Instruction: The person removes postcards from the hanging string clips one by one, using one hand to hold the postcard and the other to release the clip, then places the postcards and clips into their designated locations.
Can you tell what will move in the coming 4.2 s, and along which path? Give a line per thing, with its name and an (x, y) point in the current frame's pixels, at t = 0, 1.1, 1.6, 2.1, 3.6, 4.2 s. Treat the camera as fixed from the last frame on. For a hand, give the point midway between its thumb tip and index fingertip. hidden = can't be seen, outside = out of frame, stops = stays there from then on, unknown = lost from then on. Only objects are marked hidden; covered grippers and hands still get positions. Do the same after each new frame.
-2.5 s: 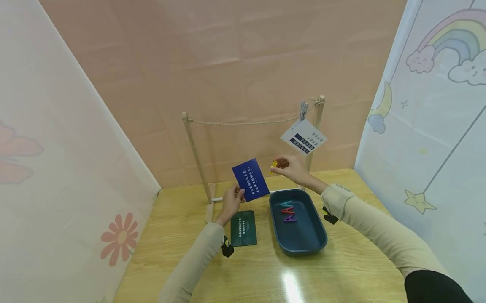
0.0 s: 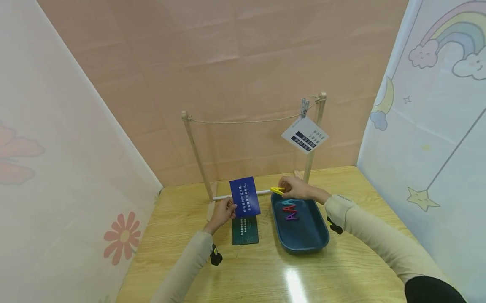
blue postcard: (245, 197) (244, 216) (244, 223) (244, 225) stops
yellow clothespin: (277, 190) (282, 201) (285, 210) (289, 218) (292, 223) (291, 223)
left hand: (238, 208) (237, 225) (235, 231) stops
right hand: (285, 195) (287, 205) (291, 214) (295, 221) (301, 228) (300, 228)

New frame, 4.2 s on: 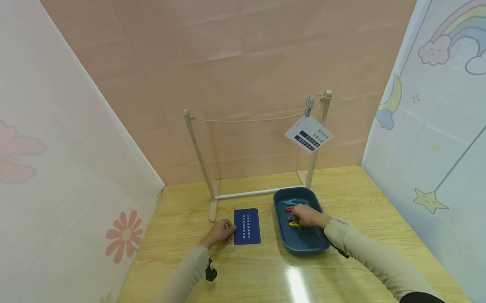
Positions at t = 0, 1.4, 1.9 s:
left hand: (237, 232) (248, 212) (259, 201)
right hand: (303, 229) (294, 191) (298, 171)

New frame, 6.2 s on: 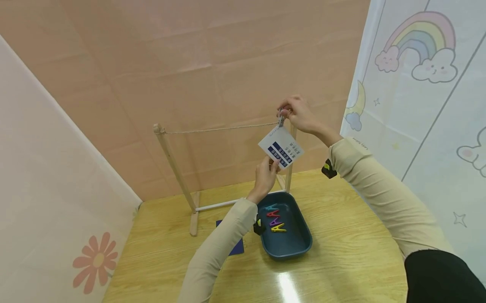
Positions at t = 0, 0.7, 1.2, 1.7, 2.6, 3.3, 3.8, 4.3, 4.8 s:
white postcard with navy stripes: (281, 146) (278, 147) (274, 149) (270, 151) (264, 155) (256, 169) (253, 174) (251, 183) (248, 192)
gray clothespin: (283, 118) (282, 116) (279, 113) (281, 110) (274, 124) (267, 147) (264, 158) (265, 167) (265, 173)
left hand: (284, 158) (281, 159) (275, 162) (271, 164) (266, 167) (257, 182) (252, 187) (249, 194) (245, 204)
right hand: (284, 111) (286, 108) (286, 102) (292, 101) (281, 121) (267, 146) (265, 159) (264, 170) (264, 177)

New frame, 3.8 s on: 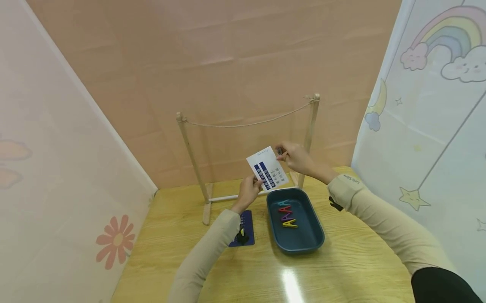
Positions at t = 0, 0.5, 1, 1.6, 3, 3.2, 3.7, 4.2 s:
white postcard with navy stripes: (267, 169) (264, 178) (261, 186) (257, 194) (246, 211) (245, 213) (242, 225) (240, 228)
gray clothespin: (280, 153) (280, 162) (280, 168) (280, 178) (279, 198) (280, 201) (287, 220) (289, 230)
left hand: (266, 182) (262, 188) (258, 198) (254, 204) (241, 223) (240, 226) (235, 236) (232, 239)
right hand: (281, 154) (279, 165) (279, 172) (280, 181) (285, 200) (286, 204) (295, 225) (297, 235)

